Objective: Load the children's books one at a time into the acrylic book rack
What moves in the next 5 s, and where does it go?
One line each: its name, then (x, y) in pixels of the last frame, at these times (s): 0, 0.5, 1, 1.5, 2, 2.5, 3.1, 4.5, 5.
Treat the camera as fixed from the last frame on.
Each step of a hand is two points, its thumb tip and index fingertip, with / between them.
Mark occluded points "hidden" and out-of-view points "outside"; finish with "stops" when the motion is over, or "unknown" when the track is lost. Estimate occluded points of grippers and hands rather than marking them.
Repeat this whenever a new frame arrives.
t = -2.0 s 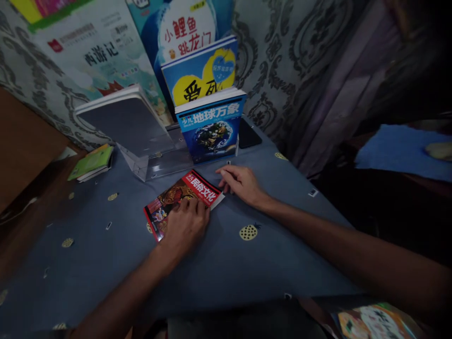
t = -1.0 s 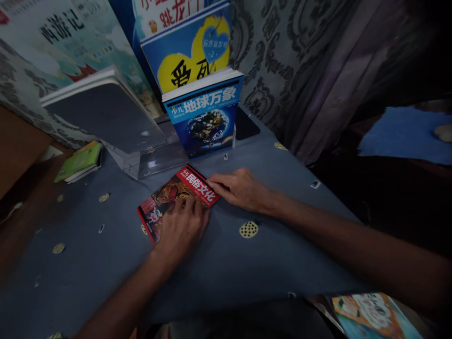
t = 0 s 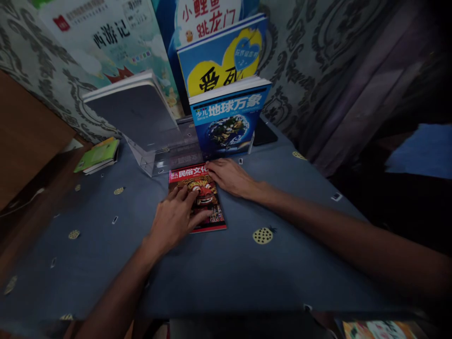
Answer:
red folk culture book: (196, 196) (194, 194) (195, 195) (194, 196) (194, 197) (197, 201) (184, 197) (139, 139) (118, 88)
left hand: (208, 211)/(199, 192) (218, 227)/(216, 208) (218, 228)/(217, 210) (196, 201)/(200, 188) (178, 186)/(176, 175) unknown
right hand: (208, 172)/(204, 171) (210, 175)/(203, 172) (216, 215)/(207, 187) (214, 231)/(203, 188) (196, 190)/(197, 170) (198, 185)/(198, 164) (193, 171)/(186, 174) (144, 122)/(155, 131) (141, 83)/(141, 87)

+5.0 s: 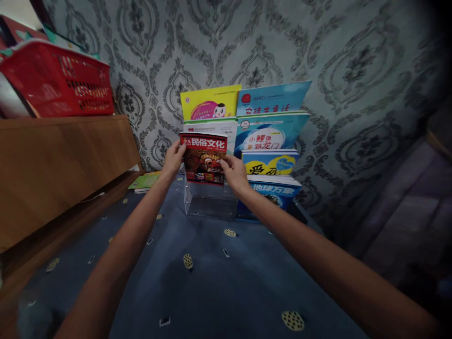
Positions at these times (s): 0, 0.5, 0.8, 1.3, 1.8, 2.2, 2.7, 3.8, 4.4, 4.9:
red folk culture book: (204, 158) (204, 172) (209, 175) stops
left hand: (189, 142)/(190, 143) (188, 160)/(188, 155) (189, 165)/(191, 163) (189, 166)/(191, 169) (188, 165)/(190, 167) (188, 166)/(190, 168) (190, 165)/(187, 155) (196, 166)/(193, 148) (193, 166)/(193, 148) (192, 169)/(193, 149)
right hand: (218, 159)/(215, 159) (221, 172)/(217, 171) (220, 181)/(225, 167) (218, 183)/(219, 173) (221, 183)/(222, 173) (219, 184)/(224, 171) (219, 184)/(223, 172) (213, 232)/(205, 219) (213, 232)/(204, 221) (214, 232)/(205, 223)

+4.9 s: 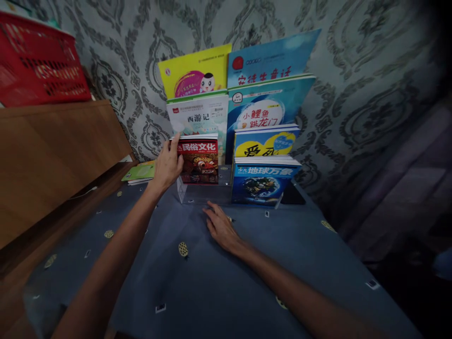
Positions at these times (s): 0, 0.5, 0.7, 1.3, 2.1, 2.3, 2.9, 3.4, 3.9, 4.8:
green book with guitar boy cover: (140, 172) (140, 172) (140, 172) (141, 171) (139, 176) (138, 180) (137, 195) (146, 212) (175, 236) (201, 251)
left hand: (180, 156)/(179, 133) (175, 165)/(167, 143) (164, 181)/(162, 167) (157, 180)/(151, 173) (152, 183)/(149, 180) (152, 189)/(149, 185) (150, 205)/(148, 202) (160, 229)/(158, 220) (201, 261)/(198, 248) (178, 232)/(178, 223)
right hand: (208, 219)/(200, 210) (208, 218)/(200, 210) (208, 218)/(200, 212) (208, 219)/(201, 215) (207, 219)/(200, 217) (207, 219)/(200, 218) (206, 220)/(199, 218) (206, 220)/(199, 218) (199, 226)/(189, 222) (219, 245)/(209, 231)

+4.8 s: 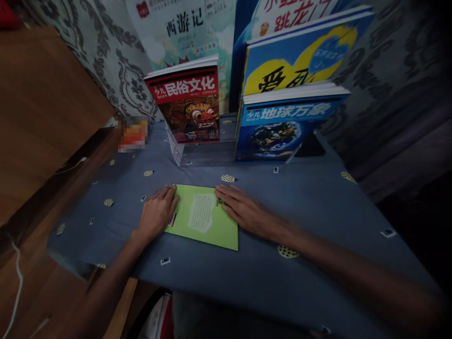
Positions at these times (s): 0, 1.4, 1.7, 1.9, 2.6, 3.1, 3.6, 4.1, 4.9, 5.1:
green book with guitar boy cover: (201, 215) (189, 215) (198, 209) (201, 204) (228, 207) (230, 205) stops
left hand: (177, 197)/(177, 188) (202, 223)/(200, 224) (192, 203)/(189, 217) (193, 200)/(189, 215) (234, 224)/(239, 212) (231, 183)/(224, 181) (232, 185)/(230, 181) (212, 194)/(213, 182) (208, 193)/(211, 182) (214, 201)/(216, 192)
right hand: (221, 206)/(210, 193) (231, 203)/(225, 206) (232, 221)/(227, 207) (235, 213)/(227, 202) (259, 185)/(253, 185) (256, 185)/(251, 168) (255, 186)/(246, 174) (254, 185)/(248, 180) (254, 193)/(246, 181) (253, 193)/(245, 181)

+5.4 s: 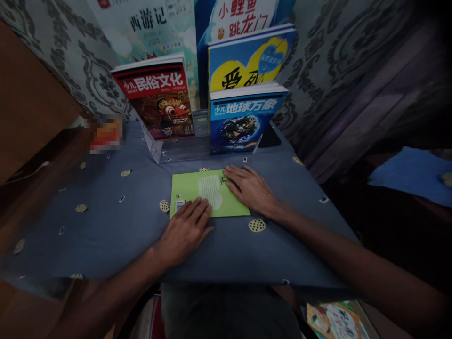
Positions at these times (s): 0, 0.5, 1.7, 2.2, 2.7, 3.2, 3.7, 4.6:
green book with guitar boy cover: (208, 193) (205, 207) (204, 219) (203, 217) (206, 252) (198, 243) (206, 171) (210, 195)
left hand: (211, 224)/(213, 208) (208, 244)/(206, 206) (200, 244)/(205, 214) (197, 248)/(204, 216) (179, 294)/(206, 252) (165, 261)/(182, 233) (181, 167)/(183, 165) (186, 181)/(186, 170)
right hand: (227, 182)/(220, 173) (229, 211)/(228, 201) (190, 195)/(182, 184) (214, 232)/(204, 200) (240, 297)/(211, 252) (230, 239)/(213, 225) (224, 185)/(229, 196) (226, 192)/(241, 203)

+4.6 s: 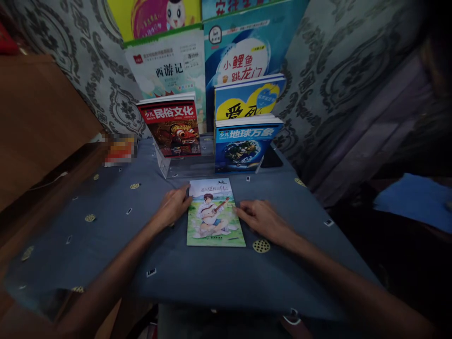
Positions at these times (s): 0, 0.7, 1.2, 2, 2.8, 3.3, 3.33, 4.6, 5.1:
green book with guitar boy cover: (214, 211) (214, 211) (214, 211) (214, 212) (214, 213) (214, 212) (214, 212) (201, 214) (198, 213)
left hand: (191, 197)/(192, 186) (192, 189)/(193, 184) (193, 190)/(196, 185) (201, 183)/(215, 184) (203, 185)/(215, 185) (210, 192)/(223, 185) (211, 192)/(224, 185) (230, 192)/(225, 188) (230, 189)/(225, 191)
right hand: (230, 209)/(245, 221) (217, 183)/(206, 177) (232, 180)/(223, 176) (234, 180)/(225, 179) (234, 182)/(227, 180) (235, 182)/(227, 181) (235, 182)/(227, 180) (236, 181)/(227, 175) (237, 179)/(228, 174)

